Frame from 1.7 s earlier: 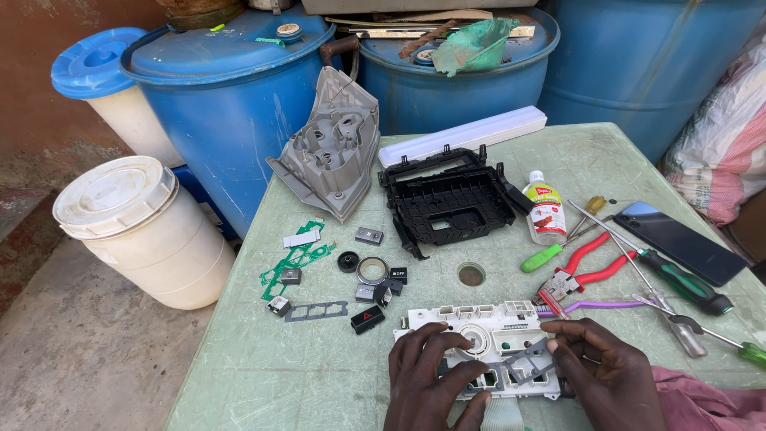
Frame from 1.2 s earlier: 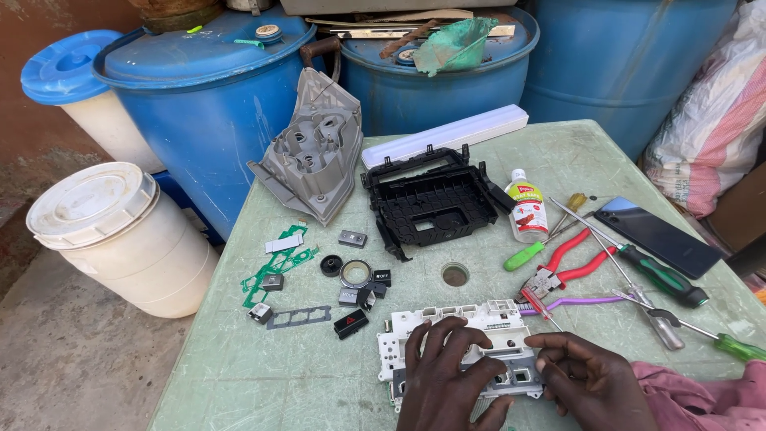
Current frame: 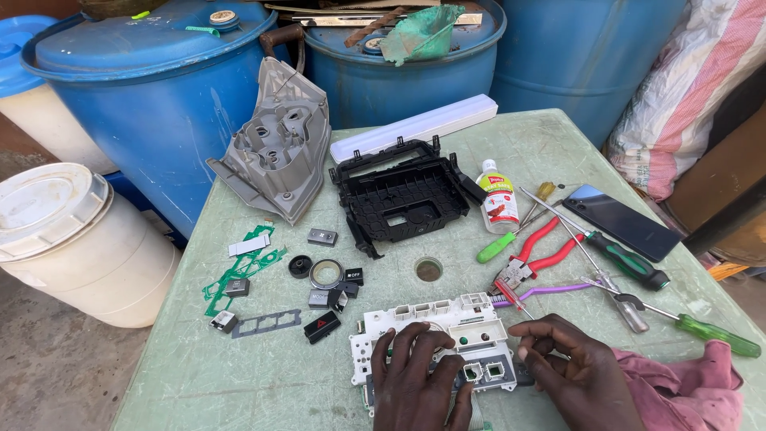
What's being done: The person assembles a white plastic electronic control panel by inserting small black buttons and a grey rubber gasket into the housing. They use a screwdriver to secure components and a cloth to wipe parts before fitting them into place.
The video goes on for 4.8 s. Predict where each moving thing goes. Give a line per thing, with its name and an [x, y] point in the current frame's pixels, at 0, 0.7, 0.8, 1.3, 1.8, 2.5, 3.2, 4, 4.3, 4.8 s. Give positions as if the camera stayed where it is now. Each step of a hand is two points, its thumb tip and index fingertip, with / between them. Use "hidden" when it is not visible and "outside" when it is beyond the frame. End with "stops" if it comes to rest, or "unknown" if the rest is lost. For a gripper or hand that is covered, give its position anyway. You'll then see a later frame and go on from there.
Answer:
long grey rubber gasket: [469, 372] [426, 381] [422, 381] [434, 383] [433, 384] [436, 383] [430, 385] [414, 390] [416, 388] [412, 393]
white plastic control panel: [431, 345] [424, 353] [421, 354] [427, 354] [426, 355] [428, 355] [427, 356] [420, 359] stops
left hand: [470, 387]/[456, 367] [398, 402]/[394, 381] [408, 405]/[404, 387] [421, 405]/[421, 377] [419, 413]/[411, 385] [429, 415]/[419, 377] [396, 419]/[385, 370] [374, 426]/[364, 406] [365, 415]/[367, 417] [355, 415]/[359, 409]
right hand: [517, 351]/[509, 335] [452, 396]/[446, 371] [446, 399]/[437, 372] [449, 394]/[446, 370] [454, 395]/[448, 371] [493, 387]/[454, 394] [447, 404]/[429, 371] [417, 406]/[421, 387] [415, 402]/[421, 394] [426, 401]/[428, 394]

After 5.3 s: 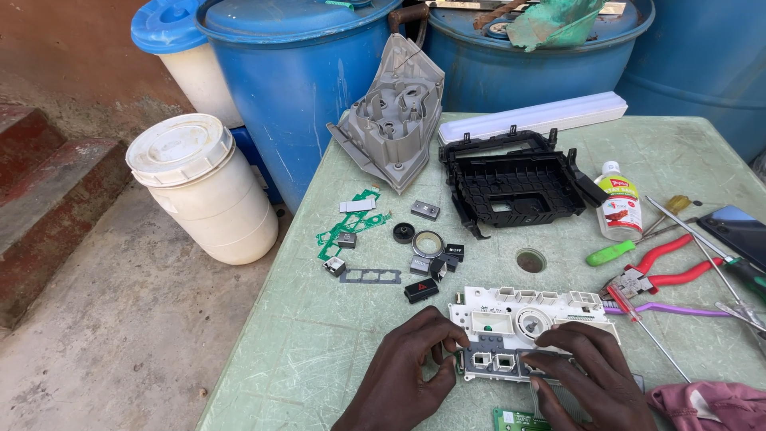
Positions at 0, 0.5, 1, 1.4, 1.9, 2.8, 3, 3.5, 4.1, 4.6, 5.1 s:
long grey rubber gasket: [521, 364] [518, 363] [525, 363] [534, 362] [540, 363] stops
left hand: [447, 364]/[467, 350] [458, 372]/[471, 363] [465, 360]/[469, 350] [484, 371]/[482, 342] [489, 374]/[489, 351] [493, 374]/[493, 348] [506, 388]/[511, 352] [524, 410]/[533, 364] [518, 406]/[535, 376] [510, 391]/[522, 353] [498, 381]/[507, 349]
right hand: [533, 376]/[529, 358] [533, 379]/[526, 356] [544, 377]/[535, 353] [563, 361]/[556, 338] [562, 384]/[560, 346] [561, 386]/[559, 350] [557, 390]/[557, 352] [556, 391]/[554, 352] [554, 391]/[554, 347] [556, 388]/[554, 351] [556, 387]/[559, 355]

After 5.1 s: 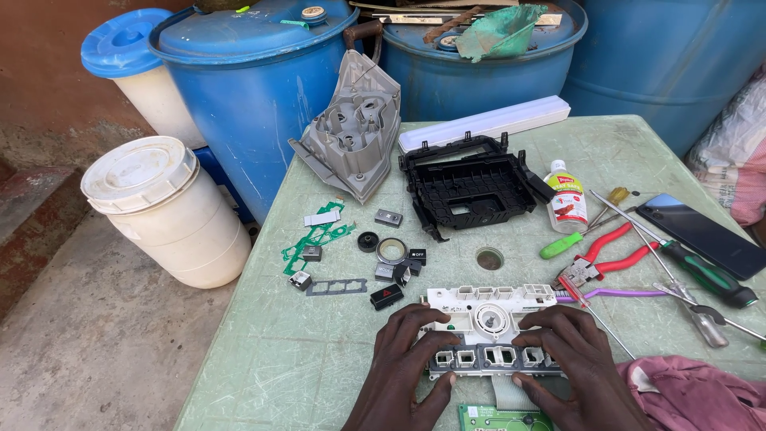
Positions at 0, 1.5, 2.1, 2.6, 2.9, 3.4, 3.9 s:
white plastic control panel: [490, 330] [488, 326] [489, 331] [490, 331] [489, 332] [487, 331] [473, 321]
left hand: [452, 378]/[459, 346] [423, 346]/[429, 329] [429, 350]/[431, 329] [426, 349]/[435, 335] [420, 353]/[434, 343] [428, 346]/[429, 345] [426, 342]/[426, 344]
right hand: [513, 378]/[514, 347] [532, 337]/[528, 340] [526, 344]/[523, 341] [528, 345]/[523, 344] [524, 344]/[521, 344] [522, 344]/[511, 337] [525, 345]/[504, 324]

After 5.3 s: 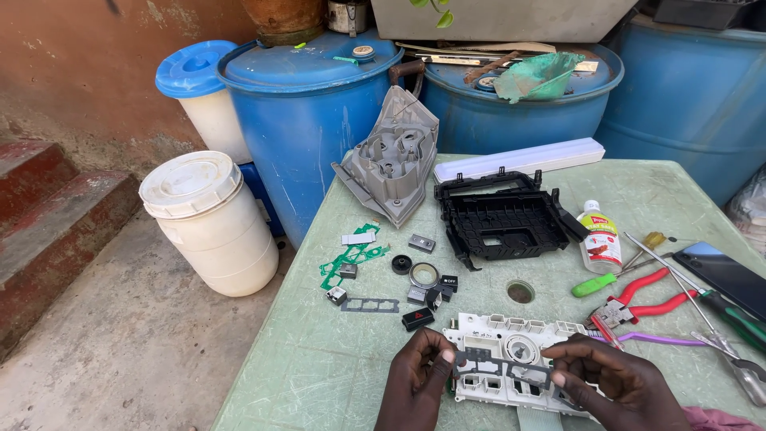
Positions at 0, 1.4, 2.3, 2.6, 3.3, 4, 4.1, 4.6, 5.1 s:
small white plastic sheets: [358, 237] [358, 237] [356, 240] [359, 243] [381, 277] [383, 291] stops
large green rubber membrane: [352, 259] [352, 259] [352, 259] [352, 259] [352, 259] [358, 260] [359, 261] [353, 243] [403, 233]
left hand: [452, 348]/[453, 360] [291, 244]/[301, 239] [309, 245]/[321, 245] [309, 248]/[320, 246] [312, 249]/[320, 245] [312, 247]/[321, 246] stops
right hand: [555, 381]/[543, 357] [367, 297]/[361, 273] [366, 240]/[364, 229] [368, 247]/[369, 239] [383, 273]/[379, 280] [373, 221]/[377, 231] [375, 221]/[378, 231] [378, 204]/[377, 210] [450, 193]/[452, 198]

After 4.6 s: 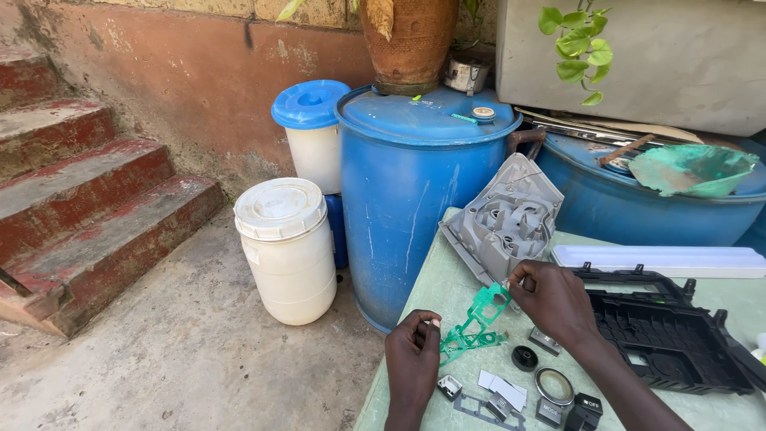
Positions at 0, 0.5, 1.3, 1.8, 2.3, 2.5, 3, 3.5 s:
large green rubber membrane: [474, 322] [574, 342] outside outside outside outside outside outside
narrow green rubber strip: [481, 340] [481, 340] [481, 340] [481, 340] [481, 340] [481, 340] [481, 340] [460, 341]
flat grey rectangular button: [545, 340] [545, 340] [545, 340] [545, 340] [536, 329] [532, 325] [472, 339] [478, 343]
left hand: [435, 321]/[445, 324] [442, 324]/[452, 325] outside outside outside outside outside outside
right hand: [514, 286]/[511, 292] [652, 311]/[652, 316] outside outside [560, 355]/[559, 358] [531, 334]/[534, 321] [473, 348]/[472, 340] [510, 352]/[503, 345]

